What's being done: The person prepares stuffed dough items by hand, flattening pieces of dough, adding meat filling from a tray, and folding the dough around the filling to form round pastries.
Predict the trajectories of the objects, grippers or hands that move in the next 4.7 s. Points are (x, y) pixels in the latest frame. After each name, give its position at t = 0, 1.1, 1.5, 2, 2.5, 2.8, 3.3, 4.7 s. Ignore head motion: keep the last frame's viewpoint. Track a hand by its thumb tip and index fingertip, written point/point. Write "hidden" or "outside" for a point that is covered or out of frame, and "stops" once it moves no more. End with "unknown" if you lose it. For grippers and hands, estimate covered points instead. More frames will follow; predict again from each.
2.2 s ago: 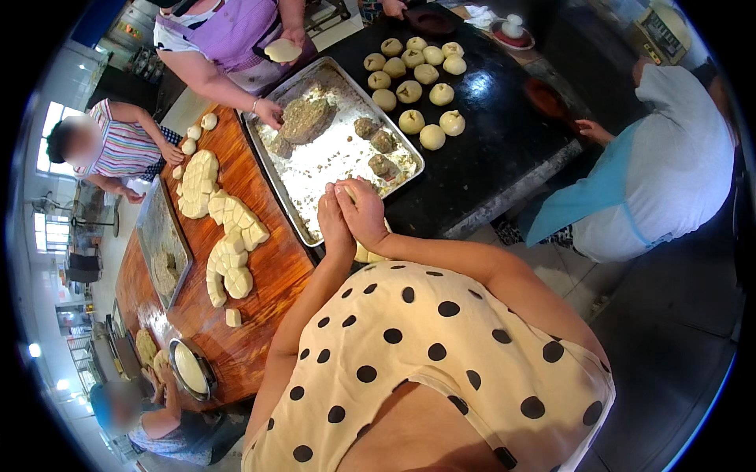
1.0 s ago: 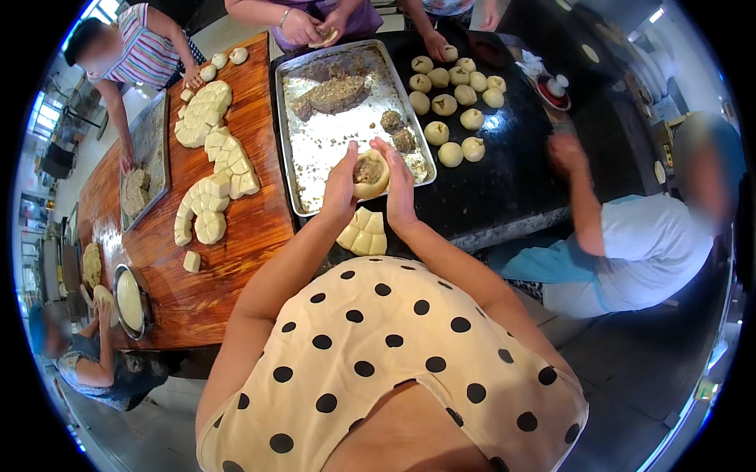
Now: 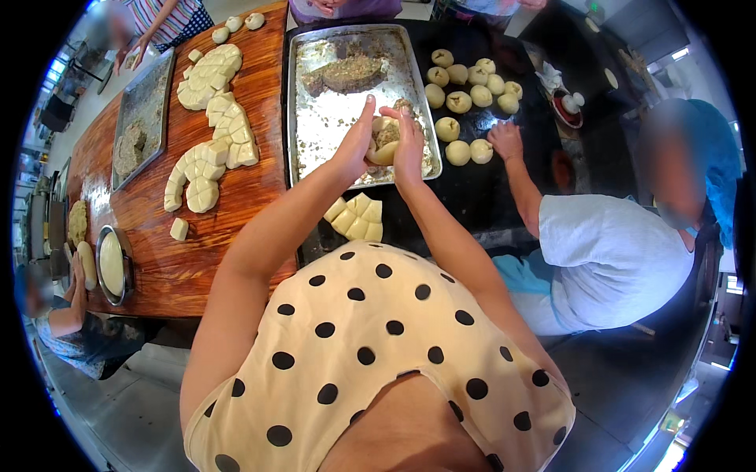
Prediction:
round stuffed dough pastry: (383, 140) (406, 148) (408, 159) (407, 166) (406, 164) (397, 169) (379, 164) (407, 157)
left hand: (370, 97)/(393, 121) (411, 140)/(414, 123) (411, 149)/(411, 130) (392, 119)/(407, 135) (359, 105)/(398, 114) (370, 126)/(407, 131) (360, 122)/(396, 127) (393, 123)/(416, 128)
right hand: (409, 109)/(389, 109) (376, 168)/(410, 109) (384, 177)/(403, 122) (395, 145)/(397, 122) (396, 154)/(404, 142) (374, 159)/(384, 155) (381, 148)/(396, 112) (427, 144)/(421, 115)

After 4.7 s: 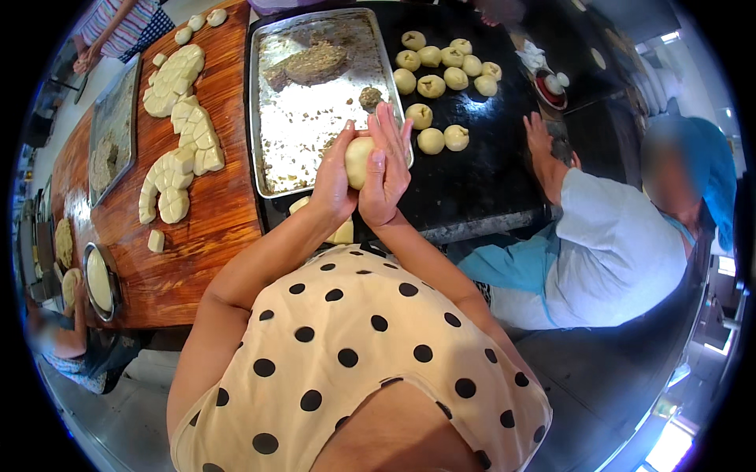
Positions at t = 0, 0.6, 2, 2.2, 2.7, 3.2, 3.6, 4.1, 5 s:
round stuffed dough pastry: (361, 162) (347, 162) (474, 96) (468, 110) stops
pale dough piece: (343, 209) (343, 209) (343, 209) (343, 209) (343, 209) (345, 213) (411, 213) (413, 211) (417, 207)
left hand: (347, 123)/(374, 125) (334, 121)/(361, 134) (332, 189)/(341, 194) (328, 201)/(334, 207) (318, 234)/(314, 228) (329, 228)/(335, 197) (362, 229)/(362, 212) (407, 227)/(413, 218) (367, 224)/(374, 226)
right hand: (382, 147)/(374, 114) (359, 163)/(360, 146) (486, 86)/(483, 84) (473, 106)/(477, 102) (343, 217)/(356, 197) (336, 222)/(353, 208) (416, 202)/(425, 211) (414, 184)/(437, 177) (422, 170)/(447, 160)

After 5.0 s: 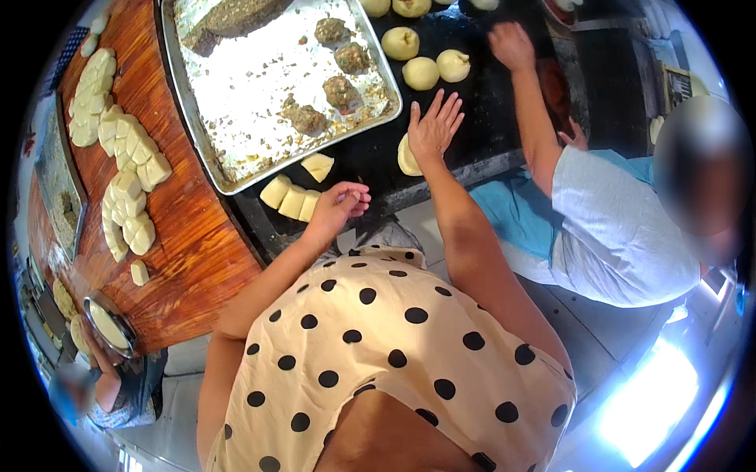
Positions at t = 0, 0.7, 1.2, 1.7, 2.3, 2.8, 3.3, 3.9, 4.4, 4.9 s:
pale dough piece: (411, 155) (413, 152) (419, 150) (303, 185) (261, 172) (302, 157) (314, 154) (294, 158) (290, 163) (287, 167)
ball of meat filling: (306, 118) (306, 118) (306, 118) (306, 118) (267, 162) (300, 157) (315, 156) (290, 155) (288, 160) (285, 164)
left hand: (355, 192)/(364, 190) (341, 204)/(350, 205) (345, 186)/(354, 186) (280, 168)/(304, 158) (235, 156)/(261, 137) (278, 142)/(294, 124) (306, 134)/(312, 116) (267, 132)/(283, 120) (270, 131)/(299, 121) (253, 109)/(300, 116)
right hand: (411, 105)/(440, 90) (414, 132)/(440, 113) (421, 150)/(434, 145) (328, 136)/(317, 111) (281, 174)/(260, 141) (336, 112)/(303, 114) (322, 129)/(315, 110) (305, 133)/(297, 123) (292, 148)/(283, 130) (292, 122)/(280, 109)

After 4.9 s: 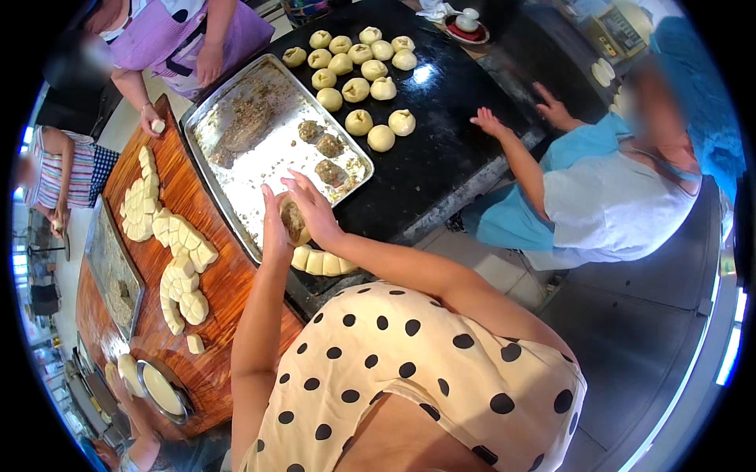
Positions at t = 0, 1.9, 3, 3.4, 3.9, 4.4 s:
pale dough piece: (294, 219) (309, 199) (307, 223) (312, 211) (330, 207) (317, 216)
ball of meat filling: (293, 218) (310, 197) (311, 225) (315, 209) (333, 196) (320, 211)
left hand: (264, 184)/(297, 187) (270, 174)/(306, 171) (300, 210)/(310, 186) (313, 208)/(316, 183) (308, 199)/(325, 184) (251, 199)/(298, 173)
right hand: (289, 187)/(283, 184) (317, 159)/(296, 174) (297, 247)/(284, 194) (300, 233)/(291, 174) (310, 216)/(296, 176) (293, 227)/(292, 206)

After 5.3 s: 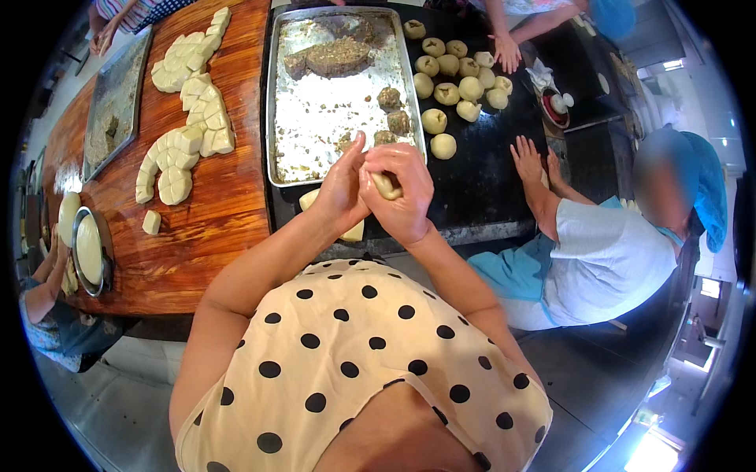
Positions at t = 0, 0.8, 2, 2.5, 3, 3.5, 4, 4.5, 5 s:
pale dough piece: (385, 185) (385, 180) (381, 177) (375, 189) (375, 183) (383, 189) (395, 207) (418, 195) (496, 144)
left hand: (355, 128)/(401, 148) (362, 127)/(406, 145) (368, 139)/(394, 141) (373, 130)/(411, 152) (365, 144)/(392, 163) (377, 147)/(410, 157) (405, 146)/(430, 174) (394, 168)/(410, 175) (353, 211)/(351, 204)
right hand: (351, 192)/(357, 170) (364, 176)/(367, 163) (378, 164)/(384, 152) (354, 188)/(365, 149) (360, 185)/(388, 137) (396, 177)/(384, 156) (382, 199)/(388, 171) (407, 183)/(405, 178) (496, 142)/(504, 142)

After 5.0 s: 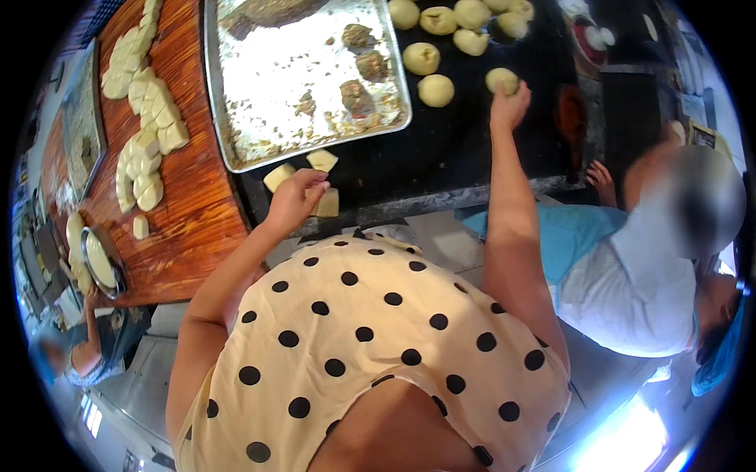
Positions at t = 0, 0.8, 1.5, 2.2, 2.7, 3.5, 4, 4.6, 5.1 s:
pale dough piece: (502, 81) (487, 79) hidden hidden hidden hidden hidden hidden hidden
pale dough piece: (323, 159) (322, 161) (415, 164) (416, 157) (432, 161) (411, 154) (415, 153) (321, 169) (279, 178)
left hand: (324, 187)/(323, 177) (324, 202)/(322, 176) (335, 201)/(339, 179) (330, 196)/(334, 181) (311, 207)/(314, 195) (326, 207)/(331, 197) (346, 194)/(348, 182) (304, 151)/(323, 150) (268, 167)/(290, 152)
right hand: (503, 76)/(516, 76) (322, 173)/(335, 147) (417, 141)/(434, 127) (422, 122)/(449, 106) (418, 121)/(447, 108) (416, 145)/(441, 128) (424, 152)/(439, 154) (338, 162)/(348, 155) (352, 116)/(343, 88)

